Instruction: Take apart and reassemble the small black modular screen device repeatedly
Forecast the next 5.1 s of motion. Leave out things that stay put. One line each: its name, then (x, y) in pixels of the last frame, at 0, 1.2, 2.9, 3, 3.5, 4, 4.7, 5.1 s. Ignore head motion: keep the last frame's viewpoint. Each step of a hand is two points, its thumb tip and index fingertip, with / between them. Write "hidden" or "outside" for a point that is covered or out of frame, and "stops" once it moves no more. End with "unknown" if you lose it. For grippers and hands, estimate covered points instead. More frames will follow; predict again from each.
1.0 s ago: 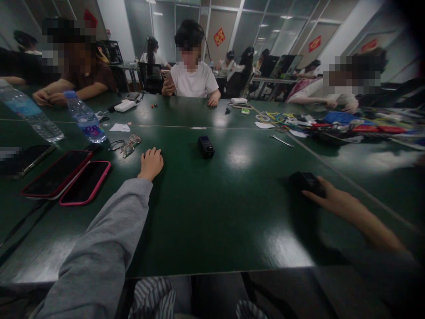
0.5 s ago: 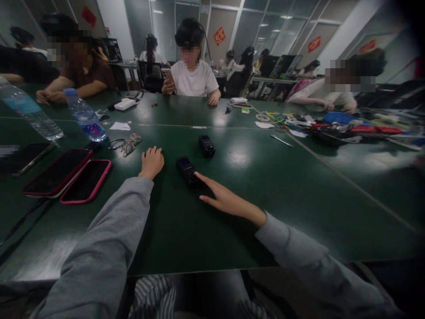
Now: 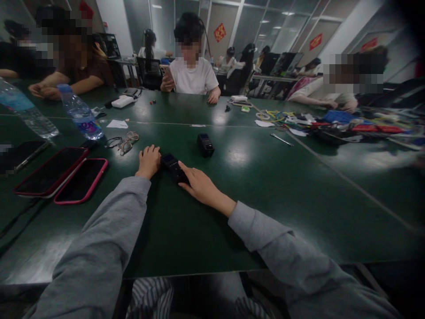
small black modular screen device: (174, 168) (174, 167) (178, 159) (178, 159) (180, 158) (190, 159) stops
right hand: (180, 185)/(178, 162) (181, 186)/(173, 169) (183, 175)/(183, 154) (184, 174)/(183, 154) (187, 172)/(184, 154) (191, 159)/(193, 150) stops

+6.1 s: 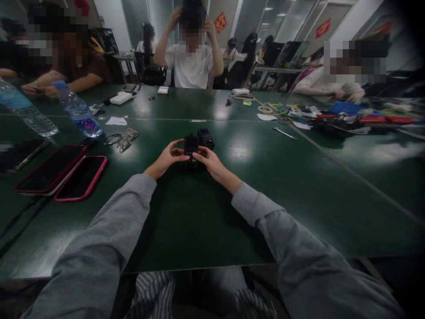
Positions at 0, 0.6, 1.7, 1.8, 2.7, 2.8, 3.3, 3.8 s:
left hand: (189, 159)/(184, 140) (187, 153)/(184, 143) (185, 150)/(186, 148) (185, 150)/(186, 147) (186, 153)/(186, 145) stops

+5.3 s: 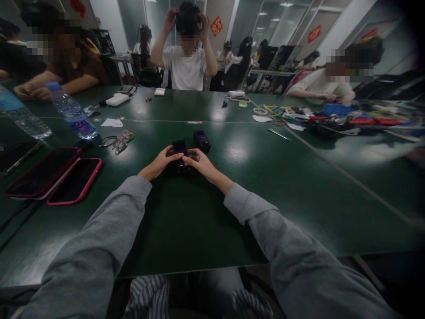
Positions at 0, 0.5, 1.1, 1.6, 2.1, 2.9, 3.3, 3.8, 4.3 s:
small black modular screen device: (181, 155) (181, 154) (182, 154) (185, 152) (185, 150) (177, 149) (168, 151) (177, 151) (179, 149)
left hand: (183, 155)/(182, 147) (182, 154)/(182, 147) (182, 154)/(180, 145) (183, 156)/(180, 143) (183, 153)/(181, 144) (177, 148)/(169, 138) (175, 153)/(173, 146) (180, 158)/(186, 152) (181, 158)/(185, 152)

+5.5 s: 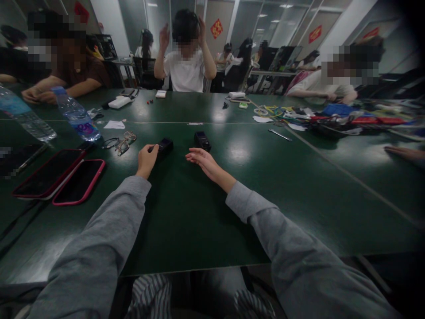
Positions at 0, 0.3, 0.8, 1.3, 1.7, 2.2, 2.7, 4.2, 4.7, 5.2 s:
small black modular screen device: (202, 142) (202, 142) (202, 142) (200, 142) (196, 144) (188, 150) (189, 153) stops
left hand: (158, 145)/(157, 146) (164, 147)/(162, 142) (175, 157)/(180, 143) (182, 157)/(190, 145) (182, 155)/(184, 147) (182, 152)/(184, 148) (186, 154)/(184, 149) (186, 161)/(179, 140) (187, 158)/(180, 144) (187, 160)/(182, 145)
right hand: (190, 154)/(190, 150) (189, 155)/(189, 151) (188, 164)/(180, 158) (198, 157)/(194, 148) (191, 160)/(185, 154) (189, 162)/(183, 165) (190, 155)/(196, 148) (189, 157)/(195, 148) stops

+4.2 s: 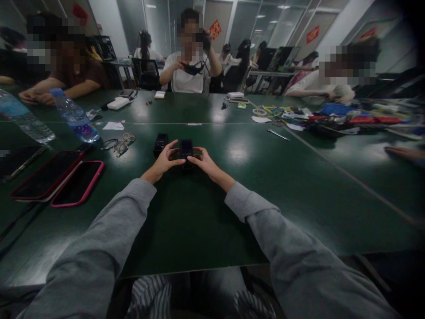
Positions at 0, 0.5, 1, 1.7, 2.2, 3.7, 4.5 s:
left hand: (185, 162)/(177, 141) (186, 159)/(179, 145) (185, 161)/(180, 146) (185, 162)/(181, 148) stops

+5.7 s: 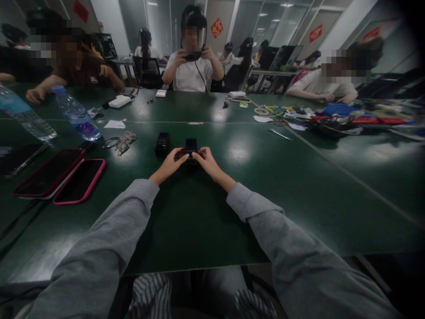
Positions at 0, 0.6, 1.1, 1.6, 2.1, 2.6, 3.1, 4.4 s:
small black modular screen device: (163, 144) (163, 144) (163, 144) (163, 144) (163, 144) (172, 146) (178, 148) (163, 139)
small black modular screen device: (191, 152) (192, 153) (191, 151) (191, 151) (195, 151) (199, 149) stops
left hand: (188, 156)/(186, 149) (191, 159)/(188, 150) (179, 148)/(183, 149) (171, 150)/(167, 141) (168, 153)/(164, 140) (175, 156)/(173, 142) (181, 158)/(180, 144) (166, 148)/(164, 135)
right hand: (193, 153)/(199, 152) (194, 153)/(199, 154) (184, 163)/(184, 154) (187, 165)/(184, 156) (197, 159)/(192, 151) (201, 158)/(195, 146) stops

